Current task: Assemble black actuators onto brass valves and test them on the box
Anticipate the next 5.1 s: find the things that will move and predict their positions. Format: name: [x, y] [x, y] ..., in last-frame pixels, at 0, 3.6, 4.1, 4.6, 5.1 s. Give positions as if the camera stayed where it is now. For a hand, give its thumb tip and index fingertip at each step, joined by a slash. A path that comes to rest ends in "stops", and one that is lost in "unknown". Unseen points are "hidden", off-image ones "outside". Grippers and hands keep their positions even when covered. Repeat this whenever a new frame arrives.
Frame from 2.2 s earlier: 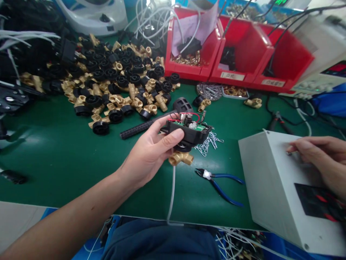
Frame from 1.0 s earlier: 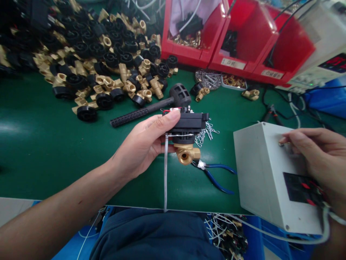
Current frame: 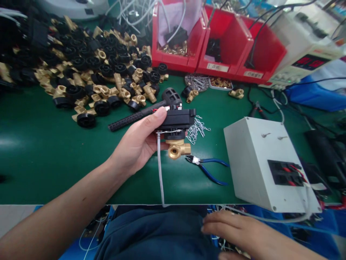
black actuator with white cable: hidden hidden outside [114, 199] [146, 195]
white test lead with black connector: [281, 220] hidden hidden outside outside

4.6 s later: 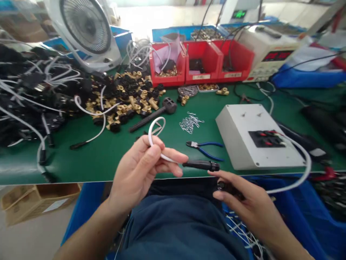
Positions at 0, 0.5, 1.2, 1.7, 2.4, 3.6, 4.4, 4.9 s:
black actuator with white cable: [142, 140] [156, 144] [156, 146] [155, 146] [154, 146] [163, 151] [187, 170] [204, 183]
white test lead with black connector: [273, 191] [283, 186] [281, 187] [281, 188] [280, 187] [263, 173] stops
left hand: [162, 142]/[162, 149] [199, 184]/[197, 175] [200, 177]/[192, 174] [197, 179]/[188, 177] [203, 187]/[192, 187] [164, 157]/[147, 138] [189, 184]/[185, 156] [205, 219]/[195, 163]
right hand: [212, 187]/[207, 172] [217, 179]/[215, 174] [218, 180]/[213, 172] [216, 179]/[208, 173] [213, 185]/[208, 182] [252, 119]/[245, 112] [196, 180]/[189, 145] [218, 158]/[184, 151]

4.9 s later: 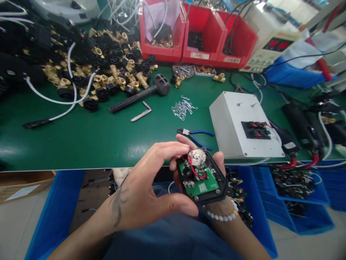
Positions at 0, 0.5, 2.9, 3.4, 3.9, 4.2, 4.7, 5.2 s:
black actuator with white cable: [200, 176] [199, 169] [192, 166] [162, 144] [163, 141] stops
brass valve with black collar: hidden hidden hidden hidden hidden hidden [120, 142] [188, 167]
left hand: [197, 216]/[189, 152] [219, 214]/[191, 154] unknown
right hand: [214, 146]/[175, 137] [237, 169]/[175, 139] [221, 148]/[161, 147] [176, 155]/[176, 141] [178, 159]/[176, 151] [175, 161]/[170, 158] [180, 165]/[162, 162] [206, 162]/[181, 163]

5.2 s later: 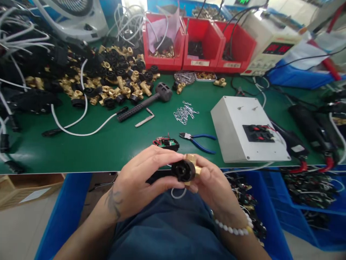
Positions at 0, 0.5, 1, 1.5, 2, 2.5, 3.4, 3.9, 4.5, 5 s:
black actuator with white cable: [166, 144] [169, 144] [163, 142] [176, 149] [178, 138] [183, 145] [183, 146] [185, 148] [193, 154] [160, 136]
brass valve with black collar: [188, 170] [199, 165] [178, 175] [179, 174] [183, 157] [190, 176] [193, 172] [194, 178] [200, 185] [169, 150]
left hand: [177, 176]/[178, 157] [172, 149]/[170, 134] [145, 119]/[165, 120] [169, 138]/[173, 119] [187, 161]/[174, 119] [187, 177]/[176, 137] [193, 175]/[181, 142] [196, 183]/[180, 142] [202, 185]/[188, 146] [173, 158]/[158, 134]
right hand: [204, 166]/[182, 166] [208, 177]/[198, 154] [182, 185]/[174, 161] [183, 175]/[174, 162] [187, 160]/[177, 149] [209, 145]/[191, 133] [211, 126]/[196, 126] [248, 97]/[233, 104] [237, 140]/[196, 135] [194, 118]/[195, 115]

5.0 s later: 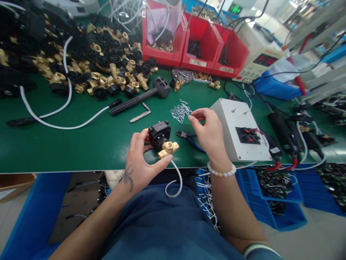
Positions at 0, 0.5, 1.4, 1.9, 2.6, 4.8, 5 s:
black actuator with white cable: [159, 133] [164, 134] [171, 138] [170, 139] [170, 136] [171, 138] [173, 137]
brass valve with black collar: [168, 148] [170, 152] [177, 155] stops
blue-handled cutting pliers: [189, 139] [189, 139] hidden hidden [195, 141] [195, 144] [201, 140]
metal retaining clip: hidden [180, 120] [174, 140] [172, 143] [175, 139] [173, 144] [174, 143]
left hand: [172, 156]/[157, 130] [172, 160]/[159, 129] [179, 161]/[171, 127] [180, 162]/[173, 128] [178, 160]/[169, 126] stops
right hand: [193, 116]/[194, 114] [186, 124]/[180, 123] [184, 137]/[177, 141] [183, 137]/[176, 143] [194, 146]/[193, 136] [209, 142]/[198, 140] unknown

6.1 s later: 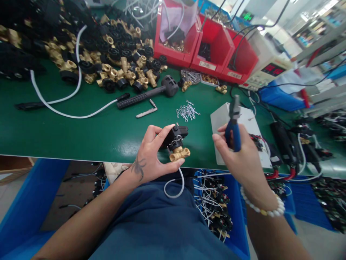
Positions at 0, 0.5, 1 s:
right hand: [207, 138]/[211, 133] [182, 142]/[184, 142] [184, 141]/[182, 145]

